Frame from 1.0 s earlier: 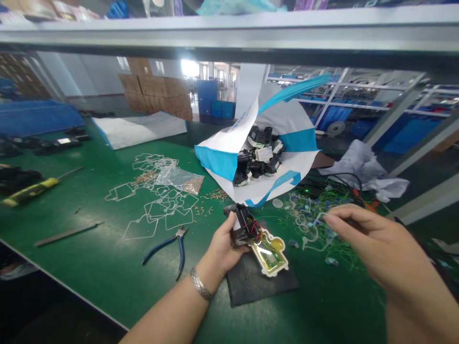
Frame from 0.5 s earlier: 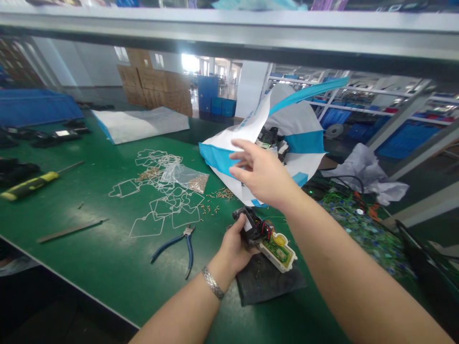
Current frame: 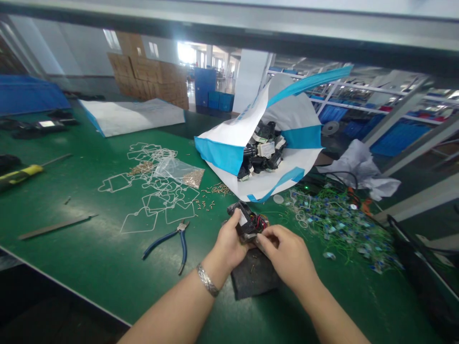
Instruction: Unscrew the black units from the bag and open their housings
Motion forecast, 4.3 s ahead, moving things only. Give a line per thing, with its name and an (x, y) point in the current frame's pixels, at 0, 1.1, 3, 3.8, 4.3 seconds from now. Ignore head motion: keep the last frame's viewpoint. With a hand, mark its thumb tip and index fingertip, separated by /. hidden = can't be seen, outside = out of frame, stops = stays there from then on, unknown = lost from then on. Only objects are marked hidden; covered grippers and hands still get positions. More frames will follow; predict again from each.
black unit with white cover: (250, 225) (252, 223) (246, 233) (242, 243) (240, 241)
black electric screwdriver: (423, 277) (423, 277) outside (370, 192) (334, 185)
left hand: (239, 210)/(252, 215) (243, 212)/(247, 211) (267, 252)/(269, 244) (269, 289)/(270, 284) (270, 288)/(271, 279)
right hand: (261, 236)/(261, 238) (261, 255)/(262, 251) (433, 283)/outside (312, 208)/(332, 183) (285, 203)/(301, 184)

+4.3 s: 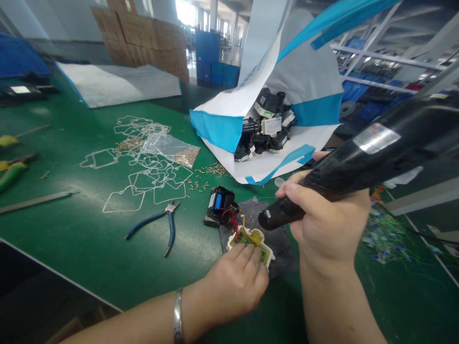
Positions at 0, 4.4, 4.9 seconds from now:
black unit with white cover: (234, 226) (121, 156) (121, 156)
black unit with white cover: hidden (257, 139) (268, 239)
left hand: (262, 276)/(265, 266) (255, 146)/(249, 134) (256, 249)/(260, 220)

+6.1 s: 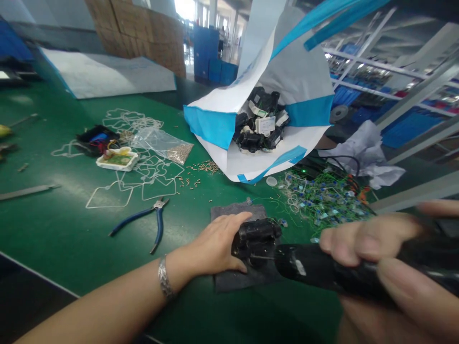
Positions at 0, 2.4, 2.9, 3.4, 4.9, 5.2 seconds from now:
black unit with white cover: (255, 240) (250, 236) (256, 233) (252, 232) (267, 221) (254, 218)
black electric screwdriver: (362, 270) hidden hidden (288, 178) (403, 270) (403, 270)
small lamp piece with green wire: hidden hidden hidden hidden (292, 220) (284, 214)
left hand: (244, 271)/(250, 215) (257, 250)/(257, 236) (257, 249)/(255, 230) (253, 248)/(253, 226) (276, 245)/(269, 196) (259, 240)/(254, 196)

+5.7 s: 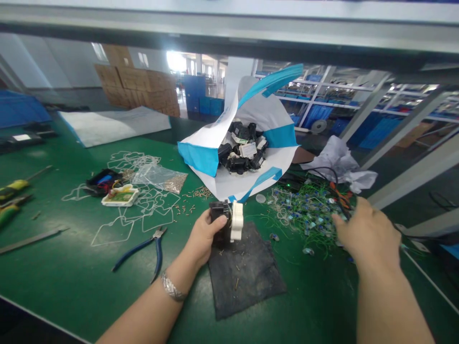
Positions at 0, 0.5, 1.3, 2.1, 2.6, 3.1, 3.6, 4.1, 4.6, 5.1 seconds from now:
black unit with white cover: (226, 222) (230, 223) (228, 218) (222, 216) (207, 210) (235, 232) (232, 233) (230, 233) (234, 235) (229, 230)
thin translucent gasket: hidden hidden (244, 222) (236, 213) (222, 205) (250, 223) (245, 234) (251, 251) (261, 229) (262, 221)
left hand: (227, 216)/(225, 209) (224, 213)/(231, 214) (213, 208)/(229, 209) (205, 205)/(221, 204) (194, 199)/(210, 197) (228, 220)/(233, 214) (228, 218)/(231, 214) (230, 220)/(230, 212) (226, 223)/(217, 209) (251, 248)/(256, 244)
right hand: (337, 211)/(358, 200) (235, 238)/(241, 212) (223, 244)/(230, 250) (237, 247)/(227, 248) (240, 278)/(229, 286) (252, 230)/(250, 209) (254, 233)/(256, 236) (257, 250)/(254, 257) (263, 220)/(262, 230) (265, 211)/(256, 223)

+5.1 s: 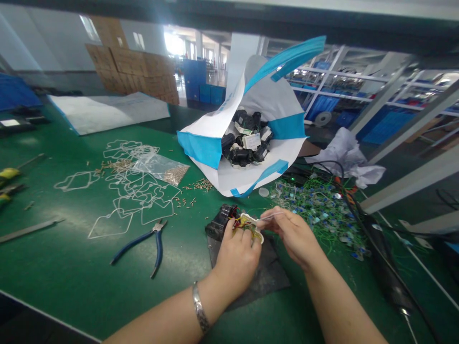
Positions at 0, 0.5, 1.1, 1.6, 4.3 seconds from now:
black unit with white cover: (232, 225) (237, 222) (234, 219) (240, 221) (246, 234)
black electric screwdriver: (384, 264) (384, 264) (384, 264) (384, 264) (440, 233)
thin translucent gasket: (268, 218) (264, 216) (269, 230) hidden hidden
left hand: (255, 244)/(261, 240) (253, 244)/(261, 243) (236, 235)/(244, 231) (249, 241)/(256, 230) (252, 257)/(262, 249)
right hand: (273, 207)/(262, 219) (271, 213)/(270, 221) (279, 238)/(262, 233) (249, 240)/(248, 230) (408, 218)/(438, 209)

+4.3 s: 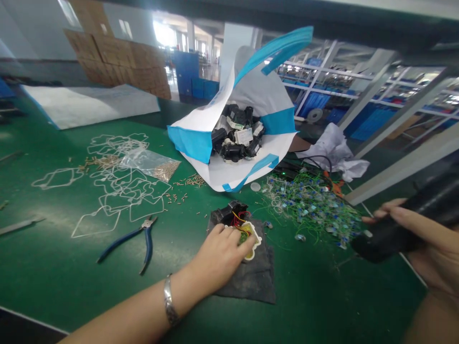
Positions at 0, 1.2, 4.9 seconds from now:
black unit with white cover: (237, 226) (236, 225) (115, 199)
black electric screwdriver: (412, 218) (315, 187) hidden
left hand: (242, 249)/(252, 240) (245, 251)/(250, 245) (220, 143)/(213, 138)
right hand: (385, 205)/(412, 196) (280, 197)/(303, 177) unknown

